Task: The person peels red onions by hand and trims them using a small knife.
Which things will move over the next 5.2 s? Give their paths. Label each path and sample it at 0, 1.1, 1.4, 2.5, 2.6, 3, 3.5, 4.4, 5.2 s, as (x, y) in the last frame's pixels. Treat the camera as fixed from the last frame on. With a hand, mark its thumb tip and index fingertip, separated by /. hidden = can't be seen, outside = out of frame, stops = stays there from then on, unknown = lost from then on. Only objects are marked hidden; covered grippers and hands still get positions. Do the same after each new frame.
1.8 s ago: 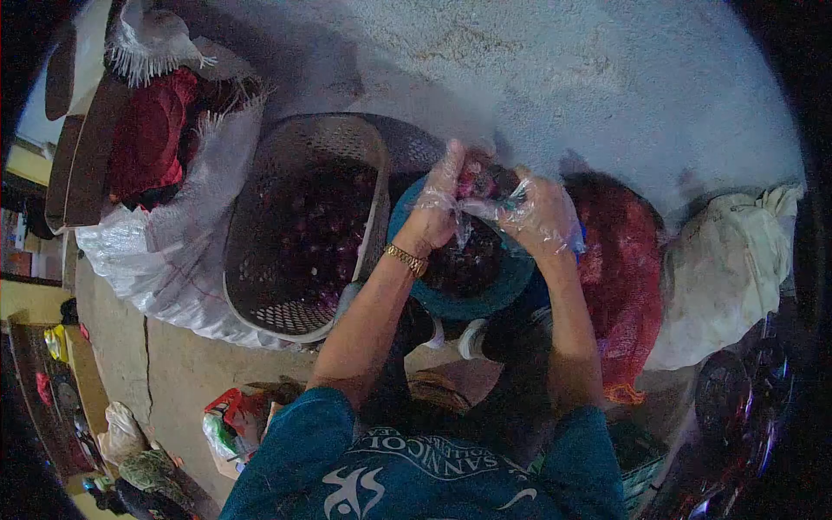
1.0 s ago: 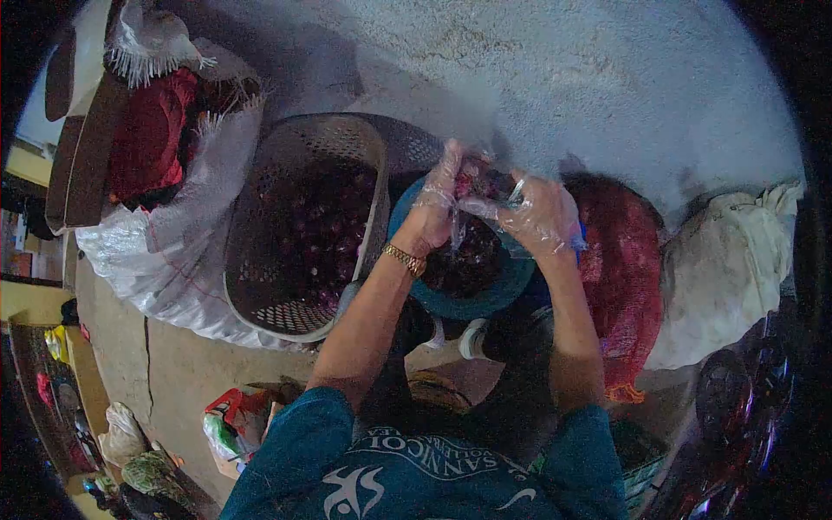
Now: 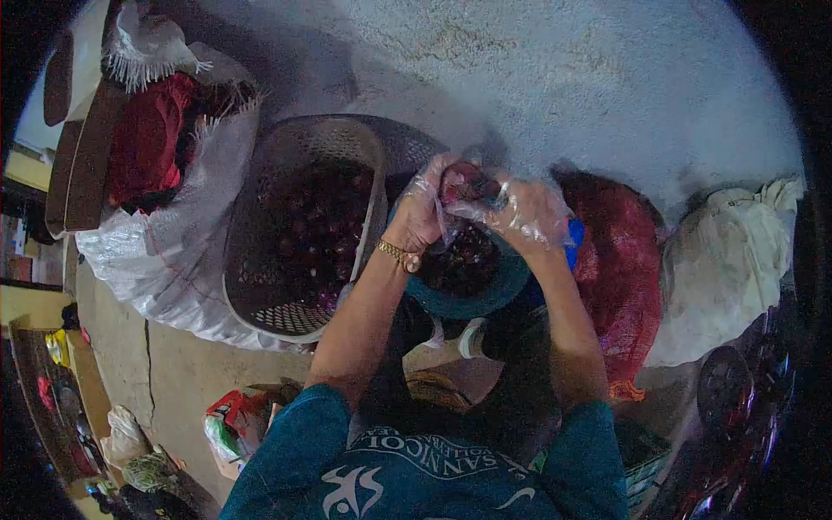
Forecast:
red onion: (460, 183) (448, 185) (443, 180) (446, 181) (451, 184) (439, 184) (436, 182) stops
small knife: (486, 188) (474, 193) (468, 192) (476, 188) (484, 188) (465, 193) stops
left hand: (453, 156)/(471, 163) (437, 160)/(455, 160) (424, 164)/(441, 160) (427, 170)/(449, 164) (437, 163)/(460, 158) (419, 165)/(439, 161) (405, 169)/(430, 166) stops
right hand: (471, 210)/(498, 182) (461, 209)/(486, 181) (448, 211)/(483, 196) (448, 203)/(489, 194) (456, 207)/(495, 186) (439, 212)/(476, 199) (447, 212)/(477, 191) (441, 202)/(478, 204) (438, 205)/(475, 204)

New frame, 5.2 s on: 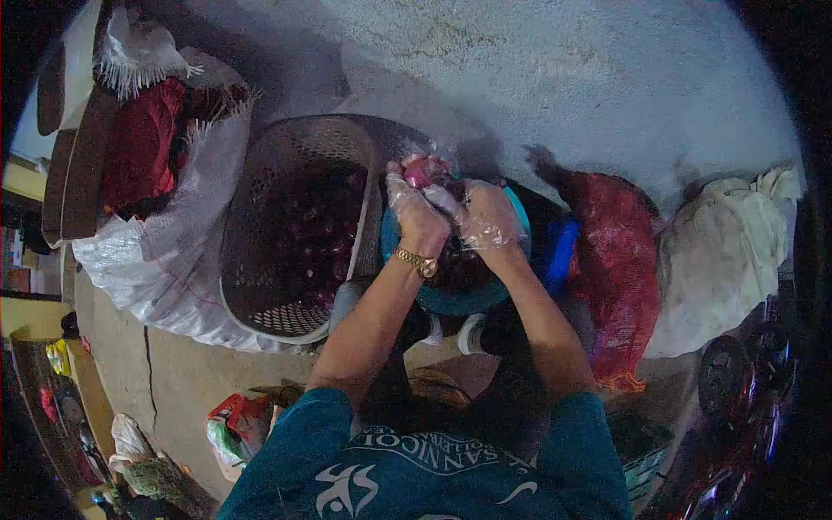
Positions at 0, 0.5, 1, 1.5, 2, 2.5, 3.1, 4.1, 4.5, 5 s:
red onion: (424, 173) (439, 178) (442, 181) (427, 177) (447, 184) (427, 179) (438, 182) (431, 180) (419, 171) (428, 177)
small knife: (456, 190) (467, 185) (476, 184) (454, 189) (470, 190) (452, 190) (462, 189) (458, 190) stops
left hand: (396, 163)/(417, 158) (415, 151)/(444, 157) (424, 156)/(453, 150) (393, 159)/(422, 159) (425, 159)/(456, 162) (397, 166)/(421, 160) (419, 158)/(444, 161) (412, 156)/(435, 156) (390, 159)/(414, 156) (402, 156)/(423, 157)
right hand: (430, 200)/(468, 198) (445, 201)/(479, 180) (446, 194)/(480, 183) (428, 203)/(462, 192) (448, 210)/(481, 183) (431, 209)/(465, 190) (445, 212)/(475, 186) (434, 209)/(468, 190) (434, 199)/(452, 197) (430, 206)/(458, 192)

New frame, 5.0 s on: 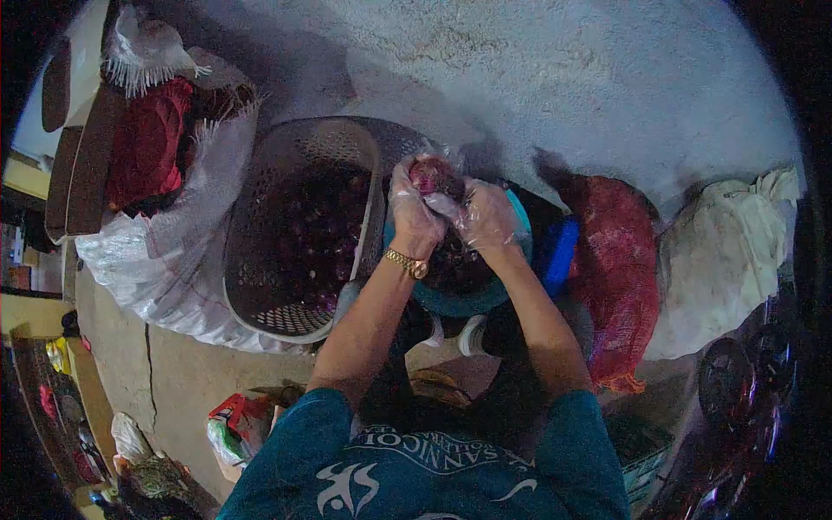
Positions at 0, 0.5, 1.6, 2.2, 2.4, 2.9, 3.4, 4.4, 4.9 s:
red onion: (432, 177) (443, 173) (446, 164) (430, 164) (433, 160) (423, 162) (436, 166) (452, 175) (445, 171)
small knife: (456, 190) (469, 188) hidden hidden hidden (483, 189) (496, 179) (482, 180) (484, 193)
left hand: (406, 157)/(427, 157) (414, 150)/(440, 148) (423, 139)/(449, 147) (402, 149)/(428, 153) (411, 142)/(431, 143) (385, 139)/(423, 140) (405, 136)/(443, 139) (425, 138)/(464, 160) (415, 133)/(458, 149)
right hand: (434, 206)/(461, 192) (445, 194)/(470, 189) (451, 190)/(463, 191) (445, 196)/(453, 191) (450, 195)/(457, 183) (485, 179)/(502, 189) (478, 193)/(510, 172) (469, 190)/(493, 172) (469, 203)/(488, 193)

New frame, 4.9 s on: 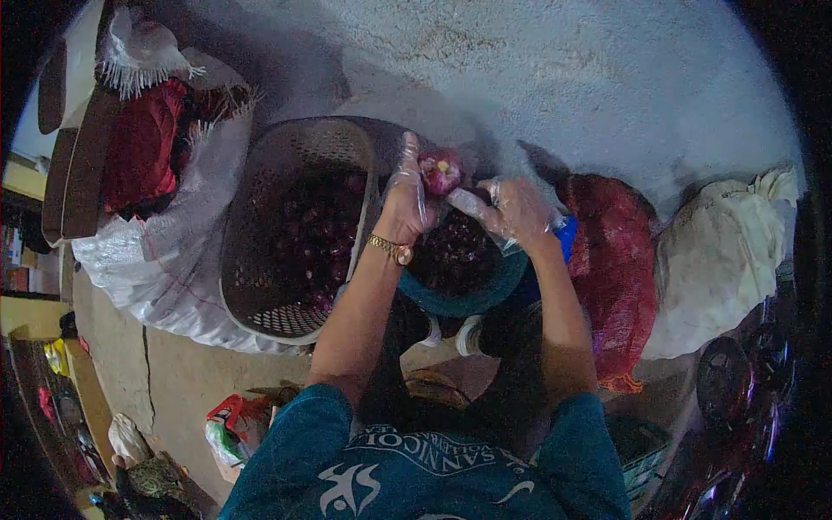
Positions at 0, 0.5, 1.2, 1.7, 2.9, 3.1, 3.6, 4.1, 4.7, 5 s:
red onion: (441, 172) (437, 164) (455, 156) (466, 162) (465, 166) (464, 166) (463, 165) (464, 163) (460, 165) (450, 163)
small knife: (480, 194) (495, 182) (502, 207) (508, 205) (494, 167) (493, 169) (492, 171) (490, 174) (484, 188) (488, 180)
left hand: (410, 133)/(453, 149) (408, 133)/(437, 140) (473, 169)/(456, 135) (481, 188)/(465, 136) (452, 142)/(464, 138) (436, 138)/(467, 140) (440, 140)/(463, 141) (443, 141)/(462, 139) (449, 142)/(467, 142) (427, 134)/(453, 138)
right hand: (464, 204)/(484, 193) (482, 196)/(513, 178) (500, 165)/(495, 161) (510, 157)/(510, 159) (467, 192)/(502, 161) (463, 193)/(502, 159) (464, 192)/(506, 158) (469, 186)/(496, 163) (462, 201)/(486, 184) (463, 201)/(498, 171)

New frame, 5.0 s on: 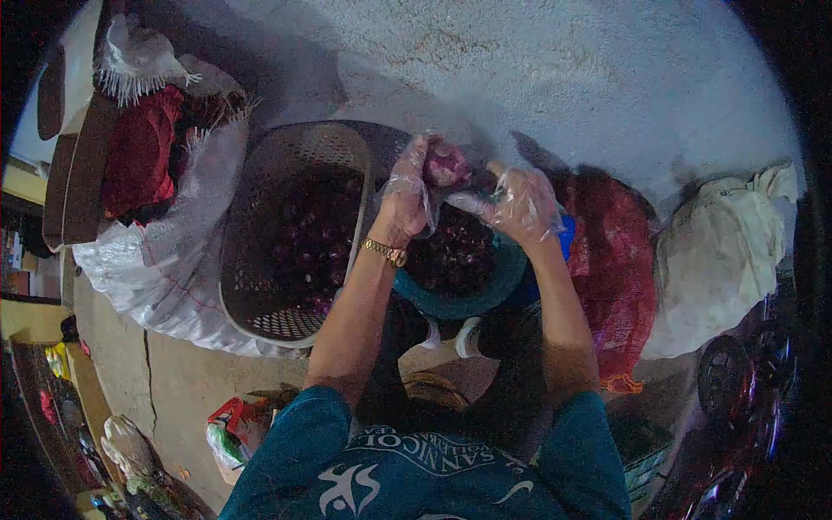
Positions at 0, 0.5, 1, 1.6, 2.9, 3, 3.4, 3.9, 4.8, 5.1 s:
red onion: (445, 165) (454, 168) (457, 176) (429, 162) (450, 175) (450, 175) (453, 172) (438, 165) (455, 179) (452, 176)
small knife: (484, 182) (481, 177) (483, 190) (471, 208) (482, 180) (482, 181) (478, 185) (475, 210) (482, 186) (474, 200)
left hand: (422, 137)/(448, 140) (440, 146)/(453, 141) (449, 151)/(464, 152) (411, 137)/(431, 138) (445, 149)/(462, 150) (446, 150)/(461, 151) (439, 150)/(456, 152) (415, 133)/(441, 143) (446, 142)/(469, 156) (433, 137)/(461, 155)
right hand: (458, 203)/(493, 172) (468, 187)/(494, 168) (460, 197)/(484, 192) (458, 223)/(485, 218) (461, 205)/(495, 164) (460, 207)/(495, 167) (465, 200)/(491, 178) (459, 226)/(483, 209) (465, 203)/(491, 172) (458, 218)/(484, 199)

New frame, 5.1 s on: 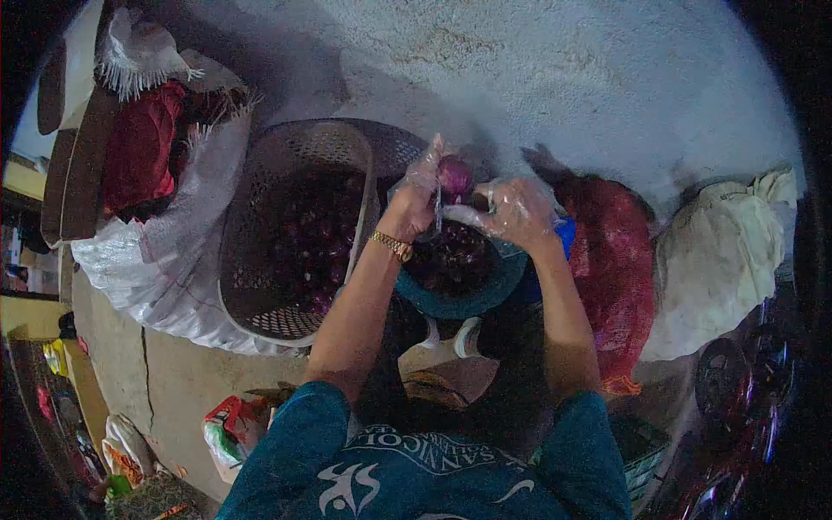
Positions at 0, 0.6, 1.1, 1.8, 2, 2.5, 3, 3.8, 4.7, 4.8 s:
red onion: (454, 175) (430, 166) (454, 169) (455, 167) (455, 165) (454, 164) (455, 165) (455, 167) stops
small knife: (476, 200) (484, 192) (485, 174) (482, 176) (480, 176) (479, 183) (483, 176) (482, 189) (487, 175) (488, 177)
left hand: (435, 136)/(463, 154) (406, 139)/(428, 139) (437, 143)/(460, 144) (429, 135)/(463, 150) (430, 135)/(460, 152) (430, 133)/(463, 147) (431, 133)/(461, 152) (441, 134)/(467, 146) (436, 131)/(462, 161) (438, 133)/(457, 165)
right hand: (459, 217)/(485, 199) (464, 212)/(496, 186) (457, 200)/(491, 173) (459, 198)/(491, 171) (460, 192)/(494, 167) (456, 196)/(488, 183) (460, 195)/(490, 171) (470, 204)/(486, 186) (462, 203)/(500, 163) (463, 200)/(501, 166)

